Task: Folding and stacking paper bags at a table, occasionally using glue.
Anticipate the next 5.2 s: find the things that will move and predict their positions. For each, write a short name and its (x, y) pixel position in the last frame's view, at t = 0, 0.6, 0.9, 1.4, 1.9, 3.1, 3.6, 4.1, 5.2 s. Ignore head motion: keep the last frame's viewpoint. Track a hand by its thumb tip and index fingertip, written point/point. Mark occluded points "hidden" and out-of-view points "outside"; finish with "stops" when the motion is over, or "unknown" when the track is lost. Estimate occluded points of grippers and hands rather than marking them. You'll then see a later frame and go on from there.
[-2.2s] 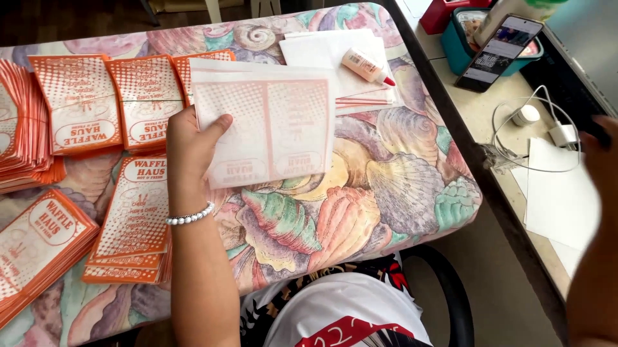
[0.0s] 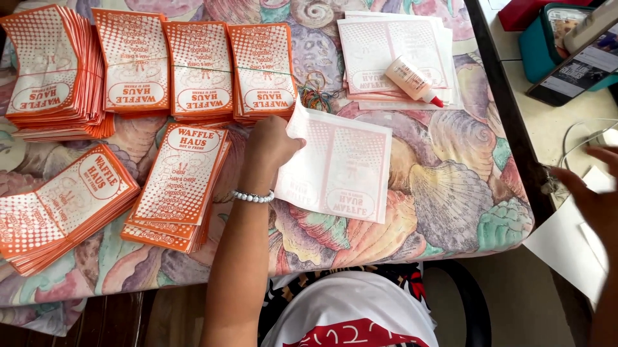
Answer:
bunch of white printed paper sheets: (335, 166) (334, 158) (338, 161) (337, 149) (337, 148) (354, 111) (352, 128) stops
single white printed paper sheet: (392, 58) (393, 52) (392, 51) (383, 44) (355, 147) hidden hidden hidden hidden
glue bottle with red cap: (411, 80) (411, 80) (411, 80) (411, 80) (412, 80) (408, 66) stops
left hand: (302, 143)/(284, 133) (304, 137)/(288, 124) (309, 137)/(294, 124) (308, 119)/(304, 125) (315, 128)/(307, 125) (286, 112)/(291, 107) (292, 129)/(286, 115) (286, 135)/(284, 119) (281, 137)/(281, 119)

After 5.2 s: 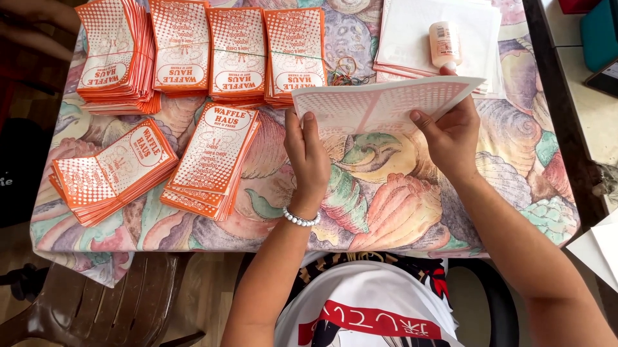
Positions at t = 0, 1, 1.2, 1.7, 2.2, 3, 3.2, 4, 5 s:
bunch of white printed paper sheets: (379, 107) (380, 102) (375, 99) (356, 104) (349, 112) (379, 199) (377, 192) (377, 199) (376, 202)
left hand: (307, 117)/(308, 100) (307, 113)/(310, 96) (306, 114)/(314, 109) (303, 115)/(312, 117) (291, 121)/(302, 127) (315, 154)/(320, 144) (316, 154)/(321, 145) (310, 159)/(318, 158) (315, 168)/(310, 179)
right hand: (411, 109)/(448, 64) (412, 109)/(446, 76) (420, 87)/(477, 46) (363, 60)/(363, 51) (351, 78)/(353, 70) (366, 148)/(361, 142) (357, 141)/(354, 135) (373, 147)/(373, 152) (372, 161)/(369, 158)

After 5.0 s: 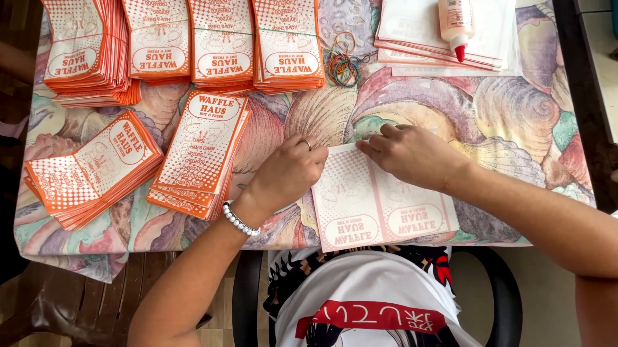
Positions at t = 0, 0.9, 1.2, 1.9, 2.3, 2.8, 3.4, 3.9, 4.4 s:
left hand: (315, 159)/(311, 171) (317, 157)/(314, 166) (316, 157)/(314, 165) (326, 166)/(339, 142) (351, 178)/(347, 144) (353, 176)/(357, 141) (357, 177)/(362, 143) (359, 171)/(375, 138) (358, 172)/(373, 140)
right hand: (377, 150)/(374, 147) (377, 151)/(356, 146) (377, 151)/(356, 147) (375, 151)/(359, 148) (392, 142)/(389, 142) (414, 140)/(420, 145) (408, 143)/(398, 139) (430, 138)/(437, 140) (430, 140)/(429, 138)

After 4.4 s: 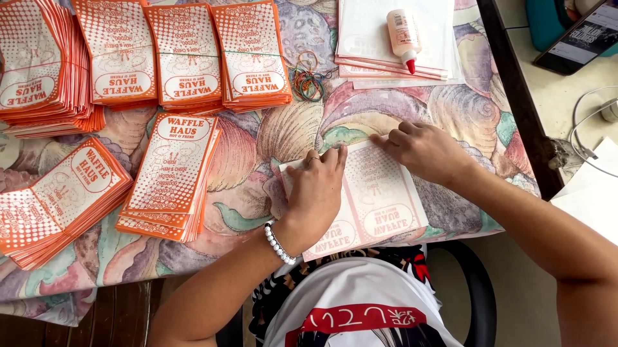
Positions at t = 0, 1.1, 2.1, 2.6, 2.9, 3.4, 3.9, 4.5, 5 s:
bunch of white printed paper sheets: (352, 198) (362, 204) (358, 179) (357, 178) (368, 182) (364, 200) (354, 197) (355, 194) (357, 192)
left hand: (329, 182)/(340, 150) (349, 152)/(346, 148) (323, 154)/(318, 158) (320, 154)/(316, 158) (321, 168)/(320, 167) (315, 191)/(315, 192) (310, 190)/(302, 189) (305, 183)/(296, 153) (306, 183)/(294, 148)
right hand: (391, 146)/(390, 144) (407, 141)/(389, 138) (556, 21)/outside (567, 16)/outside (418, 85)/(423, 55) (321, 144)/(317, 135) (303, 139)/(299, 136) (303, 144)/(300, 137) (305, 147)/(303, 144)

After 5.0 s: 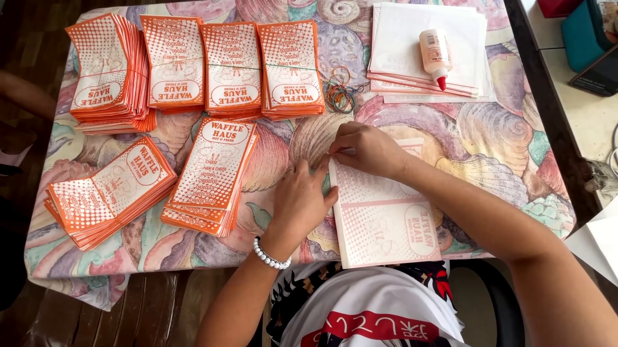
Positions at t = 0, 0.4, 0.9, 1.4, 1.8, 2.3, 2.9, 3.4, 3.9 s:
left hand: (335, 190)/(326, 157) (337, 191)/(327, 159) (336, 190)/(329, 151) (334, 187)/(329, 154) (339, 182)/(348, 150) (348, 182)/(346, 156) (358, 182)/(354, 153) (366, 186)/(361, 150) (374, 181)/(371, 150)
right hand: (336, 156)/(334, 153) (346, 158)/(342, 159) (352, 158)/(354, 160) (354, 159)/(358, 162) (363, 157)/(363, 158) (376, 157)/(377, 159) (394, 158)/(400, 164) (396, 159)/(396, 160) (410, 154)/(413, 155)

